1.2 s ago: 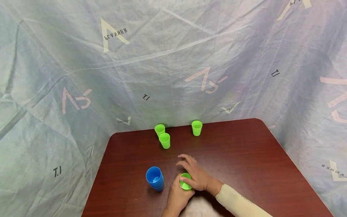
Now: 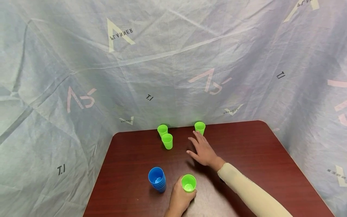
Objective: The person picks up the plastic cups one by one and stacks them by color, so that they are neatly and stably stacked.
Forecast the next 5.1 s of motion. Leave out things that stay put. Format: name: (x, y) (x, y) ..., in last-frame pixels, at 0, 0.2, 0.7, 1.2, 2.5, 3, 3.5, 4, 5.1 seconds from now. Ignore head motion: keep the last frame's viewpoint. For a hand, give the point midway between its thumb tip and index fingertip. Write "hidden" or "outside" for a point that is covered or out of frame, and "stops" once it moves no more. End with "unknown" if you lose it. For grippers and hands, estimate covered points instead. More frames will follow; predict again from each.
green plastic cup: (200, 128) (200, 128) (200, 128) (198, 129) (198, 130) (197, 135) (196, 142) (191, 153) (189, 171)
right hand: (189, 144) (190, 142) (191, 136) (194, 131) (199, 133) (200, 137) (198, 136) (192, 145) (185, 165)

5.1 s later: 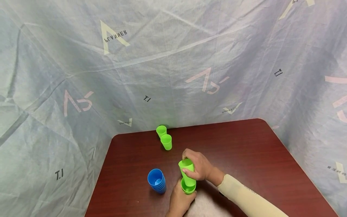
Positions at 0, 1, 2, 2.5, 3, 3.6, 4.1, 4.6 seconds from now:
green plastic cup: (188, 172) (187, 182) stops
right hand: (184, 166) (181, 184) (182, 185) (182, 183) (180, 159) (170, 147) stops

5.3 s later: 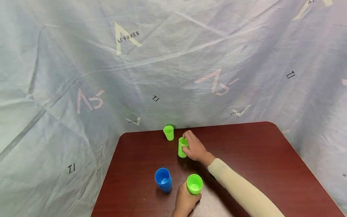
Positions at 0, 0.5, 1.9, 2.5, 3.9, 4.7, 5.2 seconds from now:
green plastic cup: (183, 148) (190, 153) (194, 175) (192, 181) stops
left hand: (199, 189) (198, 190) (198, 192) (198, 190) (198, 179) stops
right hand: (185, 143) (190, 147) (190, 170) (189, 180) (189, 184) (188, 172) (189, 162)

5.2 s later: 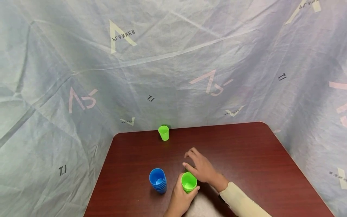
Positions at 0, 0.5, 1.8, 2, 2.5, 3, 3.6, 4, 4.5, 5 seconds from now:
green plastic cup: (164, 133) (164, 133) (164, 133) (164, 133) (163, 134) (163, 134) (166, 139) (169, 141) (170, 146) (173, 146)
right hand: (184, 162) (176, 155) (166, 138) (166, 137) (163, 135) (160, 136) (164, 138) (166, 139) stops

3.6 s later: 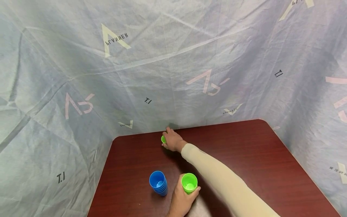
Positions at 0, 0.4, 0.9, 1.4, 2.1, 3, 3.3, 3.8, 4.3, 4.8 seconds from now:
green plastic cup: (165, 140) (168, 143) (169, 147) (171, 148) (177, 152) (184, 165) (185, 168) (187, 170) (188, 177) (188, 180)
right hand: (163, 139) (165, 141) (164, 141) (166, 140) (169, 145) (174, 158) (176, 163) (180, 169) (183, 179) (185, 183)

